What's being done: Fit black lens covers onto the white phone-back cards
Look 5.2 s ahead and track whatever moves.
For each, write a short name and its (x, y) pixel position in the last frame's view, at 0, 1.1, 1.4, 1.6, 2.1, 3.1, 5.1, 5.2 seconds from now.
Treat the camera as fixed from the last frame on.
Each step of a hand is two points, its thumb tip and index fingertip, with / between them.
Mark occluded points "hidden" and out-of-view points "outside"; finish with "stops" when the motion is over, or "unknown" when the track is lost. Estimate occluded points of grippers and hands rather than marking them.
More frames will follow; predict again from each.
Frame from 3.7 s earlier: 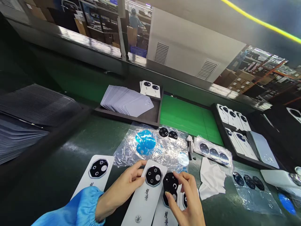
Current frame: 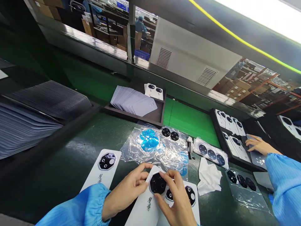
white phone-back card: (148, 202) (148, 202) (147, 202) (145, 202) (144, 202) (142, 213) (136, 212) (137, 213)
black round lens cover: (158, 183) (158, 182) (157, 183) (155, 183) (154, 184) (153, 193) (148, 193) (149, 193)
left hand: (156, 183)/(157, 169) (155, 183)/(156, 167) (157, 174)/(154, 169) (159, 175)/(154, 171) (157, 174)/(153, 170) (155, 203)/(155, 175) (150, 203)/(153, 178) (152, 202)/(153, 184)
right hand: (161, 191)/(159, 174) (161, 189)/(159, 173) (158, 186)/(158, 171) (155, 188)/(159, 168) (156, 193)/(162, 170) (160, 199)/(156, 204) (155, 193)/(150, 181) (154, 190)/(148, 183)

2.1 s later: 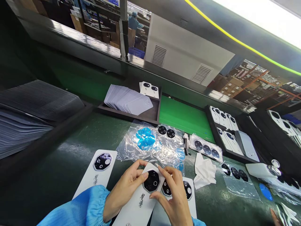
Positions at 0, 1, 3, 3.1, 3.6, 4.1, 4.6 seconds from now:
white phone-back card: (141, 199) (139, 209) (133, 209) (134, 210) (133, 209) (135, 209) (142, 211)
black round lens cover: (151, 181) (150, 190) (145, 189) (146, 190) (146, 187) (147, 187) (149, 190)
left hand: (153, 171)/(150, 168) (151, 198)/(152, 172) (147, 199)/(150, 175) (149, 198)/(150, 181) (155, 199)/(154, 181) (157, 198)/(157, 180) (153, 175)/(142, 182)
right hand: (152, 189)/(158, 167) (157, 195)/(153, 200) (151, 189)/(147, 179) (151, 186)/(145, 180) (166, 187)/(160, 203) (157, 186)/(150, 192) (158, 180)/(153, 173)

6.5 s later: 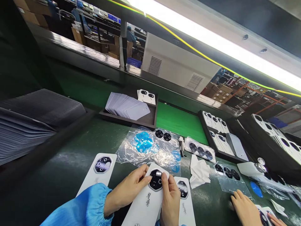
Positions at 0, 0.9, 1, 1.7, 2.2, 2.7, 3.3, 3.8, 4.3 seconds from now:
white phone-back card: (148, 200) (147, 196) (148, 197) (151, 197) (155, 196) (156, 197) (153, 189) (151, 114) hidden
black round lens cover: (156, 180) (154, 175) (155, 176) (155, 176) (155, 175) (155, 175) (163, 169) hidden hidden
left hand: (157, 176)/(150, 180) (155, 180)/(151, 175) (156, 179)/(151, 175) (154, 173)/(151, 162) (153, 168)/(152, 164) (152, 166)/(151, 162) (156, 180)/(155, 157) (142, 121)/(146, 119) unknown
right hand: (163, 173)/(158, 178) (159, 178)/(156, 178) (158, 180)/(156, 178) (160, 174)/(157, 170) (161, 176)/(160, 169) (161, 175)/(160, 169) (169, 172)/(173, 161) (176, 175)/(175, 165) (190, 193)/(184, 186)

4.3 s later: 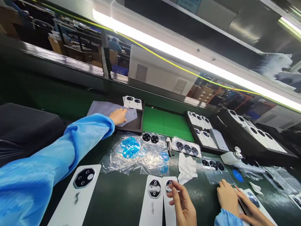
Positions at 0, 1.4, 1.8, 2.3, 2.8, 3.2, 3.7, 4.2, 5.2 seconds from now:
white phone-back card: (152, 206) (141, 211) (139, 210) (129, 207) (125, 206) (125, 206) (123, 202) (137, 192) (139, 187)
black round lens cover: (146, 137) (146, 137) (146, 137) (146, 137) (147, 136) (146, 136) (158, 144) (157, 192) (159, 186)
right hand: (174, 188)/(170, 182) (147, 196)/(146, 178) (141, 199)/(144, 177) (154, 143)/(154, 139) (144, 135)/(146, 132) (143, 137)/(145, 133) (158, 150)/(159, 139) (157, 198)/(159, 182) (159, 190)/(161, 178)

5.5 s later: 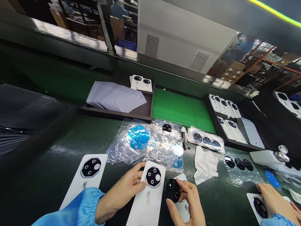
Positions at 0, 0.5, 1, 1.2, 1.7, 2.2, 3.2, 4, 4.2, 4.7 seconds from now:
white phone-back card: (148, 197) (148, 198) (148, 199) (148, 203) (147, 204) (147, 204) (140, 206) (138, 207) (136, 209) (138, 213)
black round lens cover: (173, 190) (173, 191) (169, 188) (158, 184) (156, 184) (156, 184) (150, 186) (149, 186) (148, 188) (152, 194)
left hand: (154, 183)/(152, 163) (155, 183)/(154, 162) (155, 186)/(156, 166) (154, 190)/(158, 170) (155, 194)/(159, 173) (154, 189)/(158, 171) (152, 175)/(152, 172) (158, 193)/(154, 173) (157, 195)/(152, 175) (151, 202)/(157, 176)
right hand: (172, 195)/(175, 179) (173, 196)/(175, 179) (169, 193)/(171, 177) (161, 192)/(161, 174) (159, 192)/(156, 174) (158, 192)/(157, 174) (150, 190)/(155, 170) (164, 191)/(164, 178) (161, 192)/(162, 180) (161, 187)/(160, 198)

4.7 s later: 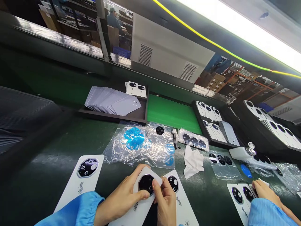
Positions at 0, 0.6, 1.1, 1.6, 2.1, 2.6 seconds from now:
white phone-back card: (135, 203) (132, 201) (132, 199) (130, 201) (144, 198) (153, 197)
black round lens cover: (147, 185) (144, 185) (143, 179) (141, 179) (149, 177) (154, 176)
left hand: (147, 193)/(151, 171) (154, 171)/(142, 178) (152, 163)/(150, 166) (154, 168)/(148, 171) (149, 163)/(150, 162) (155, 173)/(156, 162)
right hand: (155, 178)/(154, 190) (153, 175)/(152, 188) (155, 173)/(150, 181) (153, 174)/(148, 181) (155, 171)/(151, 170) (246, 202)/(235, 194)

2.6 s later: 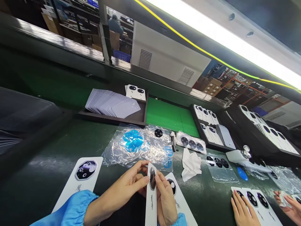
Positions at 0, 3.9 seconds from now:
white phone-back card: (151, 200) (133, 107)
left hand: (154, 174)/(154, 164) (132, 117)/(133, 114)

